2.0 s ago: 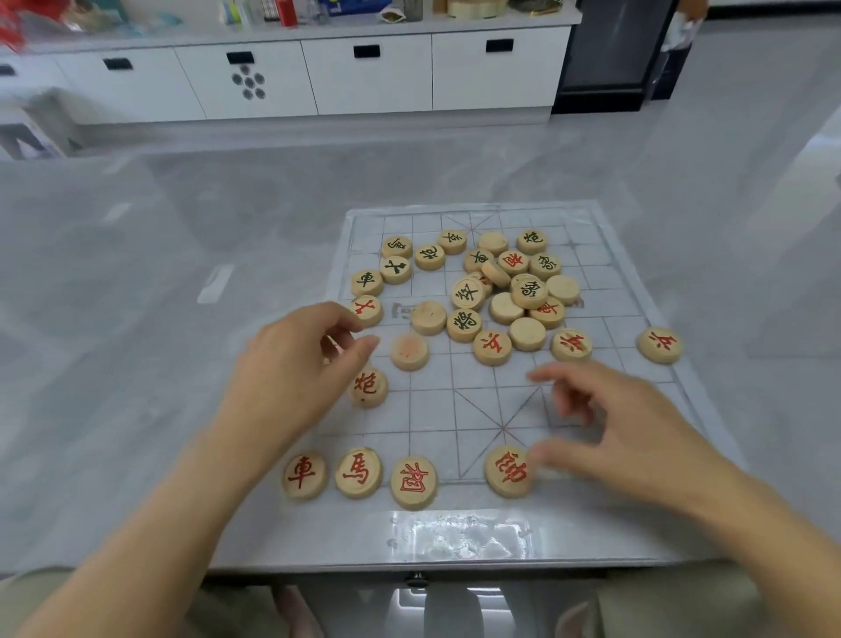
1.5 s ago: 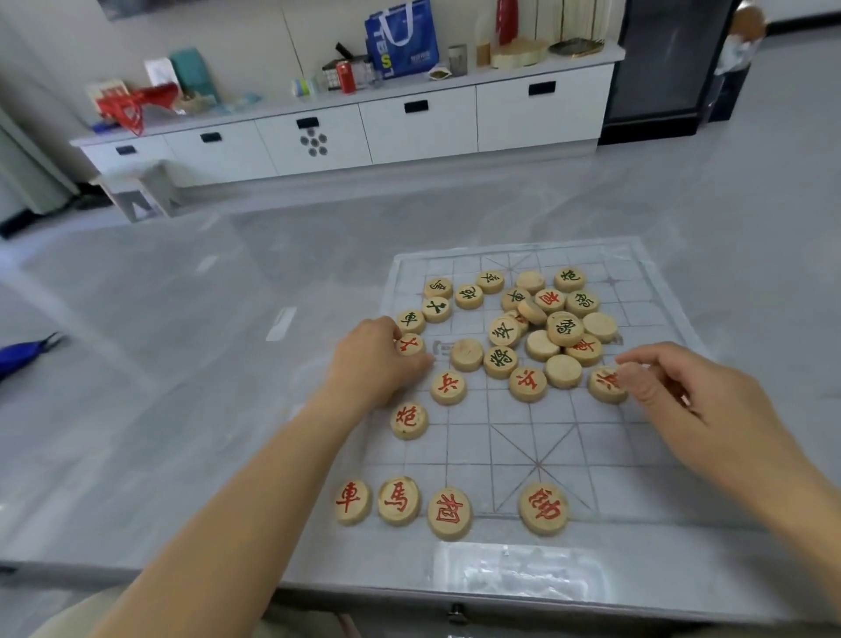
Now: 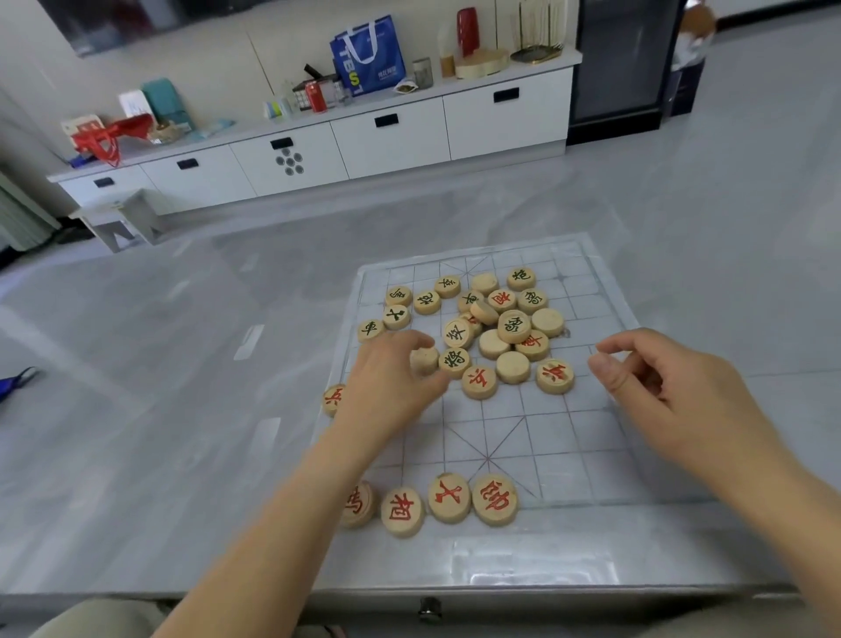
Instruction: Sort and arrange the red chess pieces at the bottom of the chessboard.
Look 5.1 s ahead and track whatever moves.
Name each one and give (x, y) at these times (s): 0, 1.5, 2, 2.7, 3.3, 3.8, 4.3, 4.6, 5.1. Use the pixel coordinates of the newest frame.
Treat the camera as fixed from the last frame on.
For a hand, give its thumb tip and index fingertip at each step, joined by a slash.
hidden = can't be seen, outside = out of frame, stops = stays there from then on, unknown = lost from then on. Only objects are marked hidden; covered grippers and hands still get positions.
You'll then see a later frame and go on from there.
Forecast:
red advisor piece: (484, 313) (484, 313) (484, 315) (556, 488) (560, 489) (564, 490) (545, 493) stops
black advisor piece, darker wood: (423, 359) (400, 345) (406, 346) (422, 349) stops
black soldier piece: (457, 333) (457, 333) (466, 325) (431, 340) stops
black elephant piece: (514, 325) (514, 325) (514, 325) (514, 325) (514, 325) (514, 325) (514, 325) (518, 319) (479, 343)
left hand: (445, 362)/(433, 332) (391, 335)/(385, 335) (480, 331)/(460, 312) (551, 483)/(584, 456) (683, 619)/(662, 536) (610, 530)/(572, 454) (571, 454)/(539, 396) (530, 324)/(501, 297) (444, 314)/(458, 298)
right hand: (601, 359)/(594, 351) (549, 395)/(540, 361) (554, 383)/(543, 358) (596, 351)/(598, 330) (613, 361)/(612, 338) (625, 371)/(621, 347) (588, 408)/(577, 375) (583, 396)/(573, 365) (582, 387)/(572, 361)

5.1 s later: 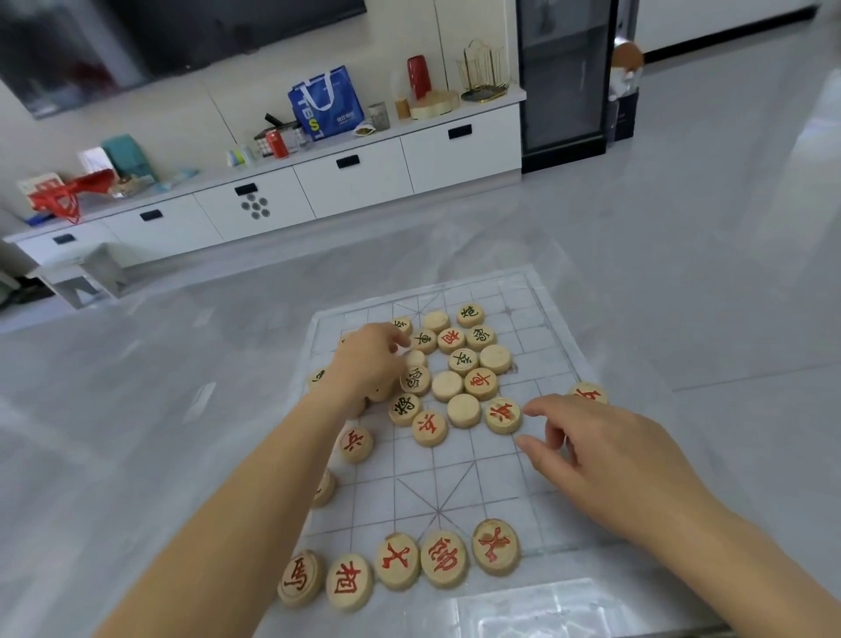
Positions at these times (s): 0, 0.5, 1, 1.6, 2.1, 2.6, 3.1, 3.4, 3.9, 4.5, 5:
black soldier piece: (414, 359) (447, 336) (407, 349) hidden hidden (409, 371) stops
black horse piece: (447, 385) (447, 385) (447, 385) (457, 382) (417, 384) (448, 397) (408, 381) (401, 342) (400, 347) stops
red chariot piece: (481, 383) (481, 383) (481, 383) (481, 383) (490, 382) (660, 494) (656, 532) stops
red elephant piece: (451, 339) (451, 339) (451, 339) (451, 339) (451, 339) (451, 339) (451, 339) (451, 339) (453, 335) (495, 331) (534, 414)
left hand: (396, 358)/(409, 340) (436, 327)/(454, 334) (393, 333)/(404, 350) (465, 383)/(449, 366) (413, 373)/(443, 365) (448, 394)/(457, 391) (406, 370)/(400, 373) (395, 329)/(394, 332) (445, 345)/(465, 322) (513, 345)/(498, 314) (544, 435)/(533, 395)
right hand: (518, 433)/(511, 404) (513, 430)/(509, 392) (522, 428)/(517, 372) (528, 416)/(529, 375) (507, 366)/(468, 357) (654, 525)/(649, 481) (604, 453)/(600, 377) (564, 417)/(563, 374) (569, 381)/(570, 348) (545, 375)/(546, 367) (531, 419)/(524, 391)

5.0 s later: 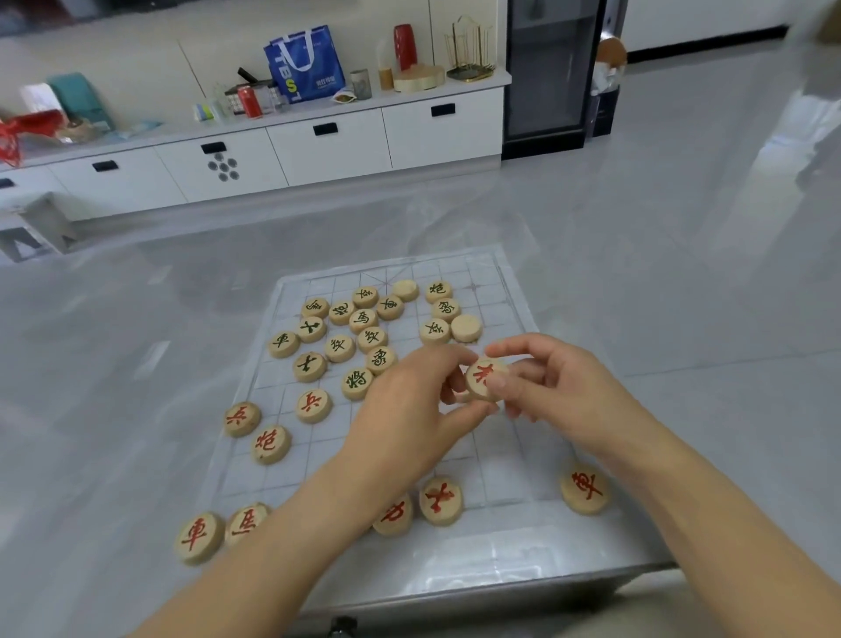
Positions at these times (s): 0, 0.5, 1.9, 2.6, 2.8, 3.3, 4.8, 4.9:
red elephant piece: (485, 378) (488, 498) stops
red horse piece: (467, 328) (467, 328) (467, 328) (454, 317) (436, 320) (529, 447) (525, 484) (525, 484)
left hand: (493, 398)/(486, 361) (299, 440)/(293, 406) (219, 359)/(208, 338) (213, 363)/(225, 335) (220, 363)/(223, 340) (198, 374)/(211, 364) (235, 381)/(237, 357) (239, 381)/(240, 356)
right hand: (481, 383)/(478, 357) (469, 527)/(460, 473) (434, 401)/(447, 369) (466, 306)/(438, 316) (451, 315)/(423, 302) (522, 482)/(524, 454) (414, 286)/(399, 286) (406, 277)/(413, 277)

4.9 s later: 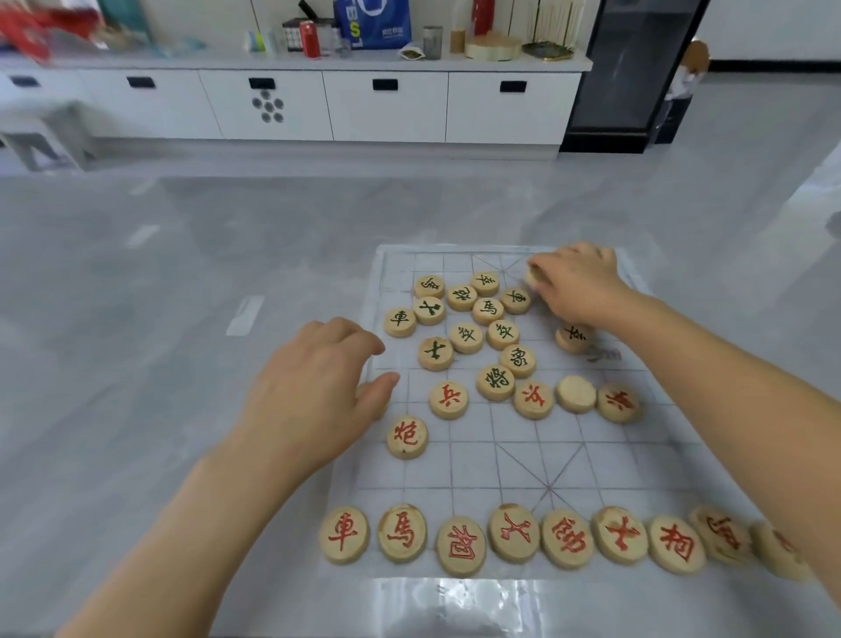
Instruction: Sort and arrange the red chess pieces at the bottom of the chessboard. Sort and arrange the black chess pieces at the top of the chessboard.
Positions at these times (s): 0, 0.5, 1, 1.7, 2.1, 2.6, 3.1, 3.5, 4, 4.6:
black soldier piece: (535, 278) (566, 310) (546, 332) (539, 337) stops
red cannon piece: (576, 393) (576, 393) (576, 393) (590, 371) (596, 385) (659, 352) (690, 429) (678, 454) stops
left hand: (395, 365)/(383, 334) (411, 384)/(399, 356) (409, 377)/(397, 350) (400, 371)/(388, 347) (395, 374)/(381, 350) (388, 371)/(370, 350) (388, 379)/(371, 358) (386, 372)/(369, 350) (333, 379)/(331, 367) (366, 285)/(366, 284)
right hand: (536, 269)/(536, 270) (585, 295)/(537, 297) (545, 316)/(541, 320) (601, 357)/(575, 345) (586, 401)/(571, 363) (645, 343)/(644, 332) (675, 408)/(669, 406) (663, 396)/(660, 390) (519, 350)/(520, 353) (443, 290)/(441, 283)

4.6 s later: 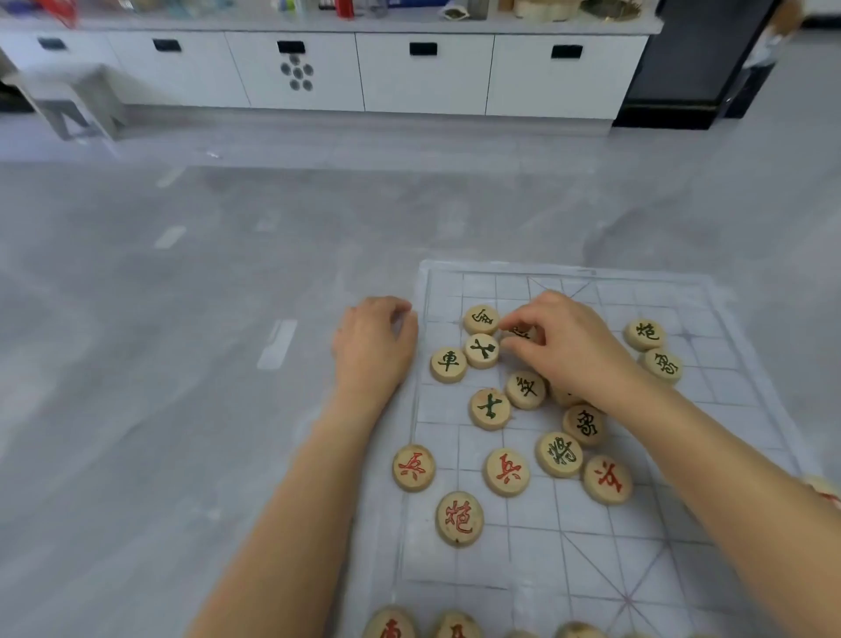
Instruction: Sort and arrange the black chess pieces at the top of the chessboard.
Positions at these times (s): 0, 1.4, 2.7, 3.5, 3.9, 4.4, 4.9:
black elephant piece: (585, 424) (585, 424) (585, 424) (585, 424) (585, 424) (583, 425) (571, 437)
black horse piece: (481, 320) (481, 320) (466, 270) stops
right hand: (499, 331)/(495, 319) (484, 333)/(486, 301) (537, 332)/(538, 323) (595, 370)/(582, 363) (623, 383)/(615, 377) (576, 431)/(582, 409) (559, 461)/(554, 411)

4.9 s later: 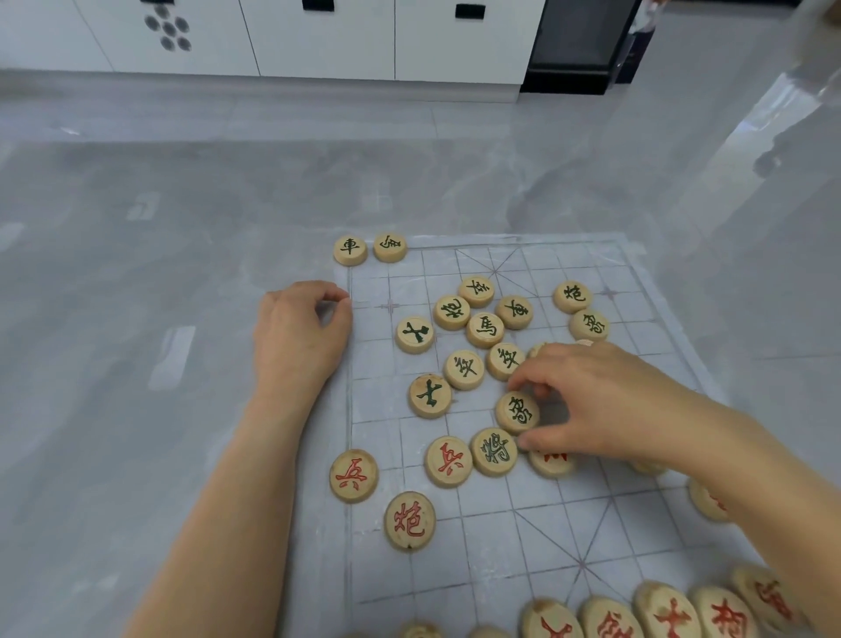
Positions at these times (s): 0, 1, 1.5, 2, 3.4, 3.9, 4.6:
black elephant piece: (516, 412) (426, 245) stops
black advisor piece: (415, 334) (415, 334) (415, 334) (469, 231) (461, 247) stops
right hand: (507, 440)/(497, 387) (417, 258)/(454, 260) (421, 382)/(421, 339) (463, 233)/(453, 206) (492, 297)/(473, 282) (587, 297)/(565, 292) (543, 418)/(539, 376)

